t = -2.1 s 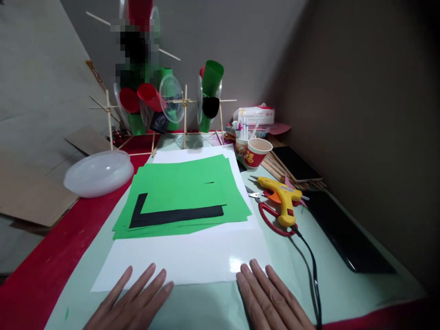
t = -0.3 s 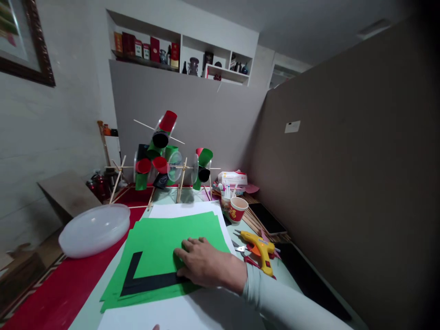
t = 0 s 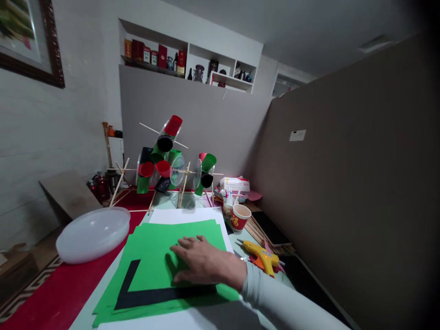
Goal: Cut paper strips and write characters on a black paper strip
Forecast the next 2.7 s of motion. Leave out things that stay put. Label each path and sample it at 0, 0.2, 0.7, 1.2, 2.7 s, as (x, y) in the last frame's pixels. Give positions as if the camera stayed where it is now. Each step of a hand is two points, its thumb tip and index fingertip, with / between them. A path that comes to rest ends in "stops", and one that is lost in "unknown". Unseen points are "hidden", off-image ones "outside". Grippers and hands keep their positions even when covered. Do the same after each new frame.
stack of green paper sheets: (164, 261) (170, 266) (174, 265) (173, 265) (182, 247)
black L-shaped paper strip: (153, 296) (153, 296) (160, 308) (152, 311) (158, 260)
right hand: (173, 281)/(173, 248) (176, 251)/(180, 224) (189, 233)/(189, 228) (186, 233)/(186, 227) (198, 219)/(194, 219)

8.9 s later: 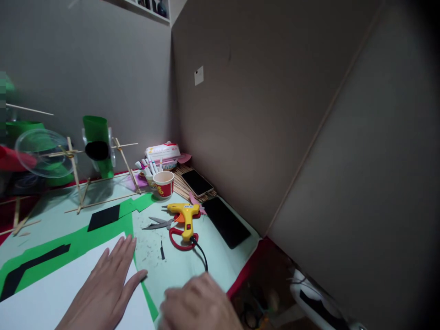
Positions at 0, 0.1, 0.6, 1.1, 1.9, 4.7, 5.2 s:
large white paper sheet: (58, 298) (63, 292) (56, 297) outside outside hidden hidden
red-handled scissors: (173, 231) (173, 231) (168, 228) (167, 220) outside outside outside
left hand: (140, 279)/(136, 244) (140, 278)/(136, 243) (147, 276)/(137, 241) (133, 270)/(129, 241) (132, 271)/(129, 246) unknown

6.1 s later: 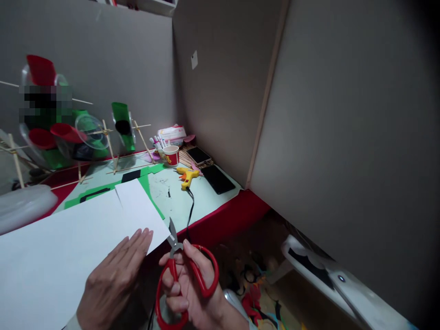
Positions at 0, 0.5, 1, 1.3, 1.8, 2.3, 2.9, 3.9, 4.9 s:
large white paper sheet: (72, 257) (71, 253) (65, 257) (78, 250) (83, 244) (86, 244) (78, 247) (58, 261) (64, 227)
red-handled scissors: (180, 268) (182, 266) (182, 267) (182, 267) (183, 266) (186, 267) (179, 258) (177, 258) (180, 221)
left hand: (133, 263)/(153, 234) (135, 271)/(151, 239) (133, 270)/(152, 239) (132, 272)/(151, 241) (132, 273)/(151, 242) (128, 273)/(151, 243) (140, 275)/(151, 242) (141, 278)/(149, 244) (71, 196)/(71, 173)
right hand: (185, 232)/(161, 261) (185, 237)/(165, 267) (185, 238)/(165, 266) (188, 239)/(168, 267) (186, 250)/(169, 272) (192, 250)/(171, 274) (184, 238)/(164, 259) (177, 232)/(158, 256) (168, 204)/(156, 231)

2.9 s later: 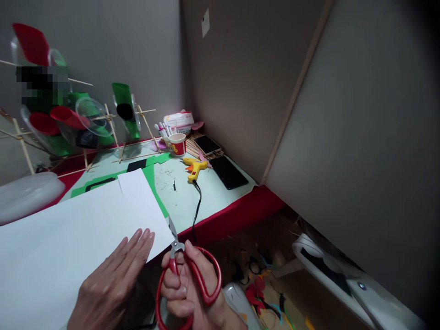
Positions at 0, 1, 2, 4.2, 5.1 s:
large white paper sheet: (72, 246) (50, 260) (44, 230) (118, 151) (121, 152)
red-handled scissors: (183, 266) (180, 264) (184, 225) (181, 154) (181, 153)
left hand: (141, 276)/(153, 242) (142, 278)/(151, 243) (59, 190)/(62, 163) (101, 134)/(95, 131) (105, 138)/(102, 132)
right hand: (188, 242)/(166, 264) (181, 234)/(160, 259) (170, 204)/(156, 234) (166, 144)/(167, 158) (165, 142)/(165, 159)

